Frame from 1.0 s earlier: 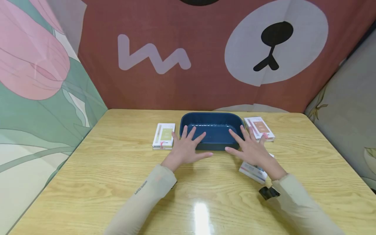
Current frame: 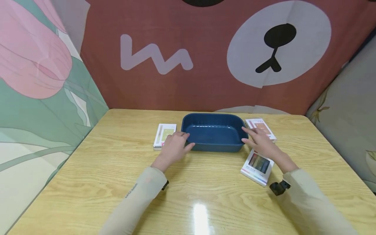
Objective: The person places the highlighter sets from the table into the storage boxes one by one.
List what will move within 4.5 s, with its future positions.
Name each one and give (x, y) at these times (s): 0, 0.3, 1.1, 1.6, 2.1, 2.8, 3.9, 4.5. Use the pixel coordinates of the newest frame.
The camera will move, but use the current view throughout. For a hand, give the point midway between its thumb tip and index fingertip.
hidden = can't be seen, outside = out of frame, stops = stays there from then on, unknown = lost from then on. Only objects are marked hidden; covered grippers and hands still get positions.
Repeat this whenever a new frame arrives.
white highlighter box with yellow-green panel: (165, 136) (165, 136) (165, 136) (167, 136) (168, 135) (170, 134) (170, 135) (166, 128)
left hand: (194, 140) (188, 139) (172, 137) (172, 144) (170, 144) (168, 138) (164, 132) (160, 125)

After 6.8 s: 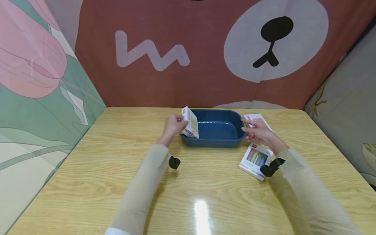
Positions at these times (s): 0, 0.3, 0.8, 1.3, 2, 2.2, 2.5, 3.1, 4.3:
white highlighter box with yellow-green panel: (190, 123) (191, 123) (192, 124) (194, 125) (193, 125) (193, 125) (194, 126) (197, 129) (197, 129)
left hand: (187, 120) (190, 121) (192, 123) (191, 127) (188, 128) (187, 129) (188, 131) (186, 124) (183, 123)

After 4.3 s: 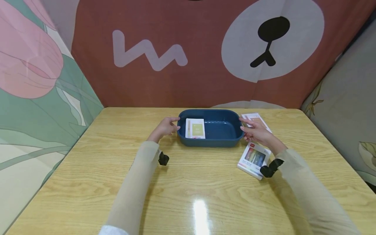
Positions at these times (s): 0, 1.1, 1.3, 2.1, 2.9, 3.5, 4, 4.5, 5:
right hand: (242, 123) (258, 123) (260, 124) (258, 129) (260, 129) (263, 124) (268, 124) stops

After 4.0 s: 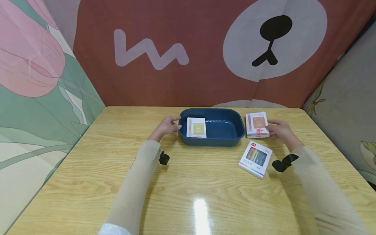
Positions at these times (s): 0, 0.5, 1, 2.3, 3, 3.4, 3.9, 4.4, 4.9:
white highlighter box with orange-pink panel: (257, 125) (257, 126) (258, 124) (242, 116) (231, 122) (229, 122) (227, 123) (225, 124) (222, 128)
right hand: (269, 124) (269, 126) (271, 124) (255, 116) (242, 120) (238, 122) (235, 123) stops

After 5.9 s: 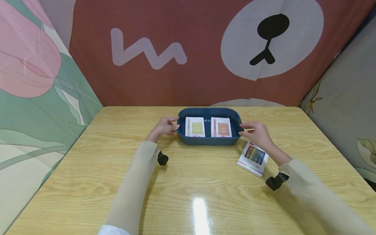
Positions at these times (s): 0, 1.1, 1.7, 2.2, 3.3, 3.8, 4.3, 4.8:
white highlighter box with multicolor window: (254, 158) (254, 158) (254, 157) (254, 157) (255, 153) (255, 151) (257, 147) (259, 147)
right hand: (243, 129) (257, 147) (262, 147) (263, 149) (264, 143) (263, 142) (270, 136) (270, 138)

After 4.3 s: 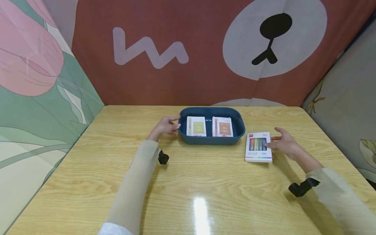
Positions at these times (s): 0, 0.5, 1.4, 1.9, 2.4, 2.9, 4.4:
white highlighter box with multicolor window: (258, 147) (261, 147) (265, 140) (259, 127) (244, 118) (232, 120) (223, 126)
right hand: (272, 136) (271, 138) (276, 130) (270, 118) (257, 109) (242, 110) (234, 118)

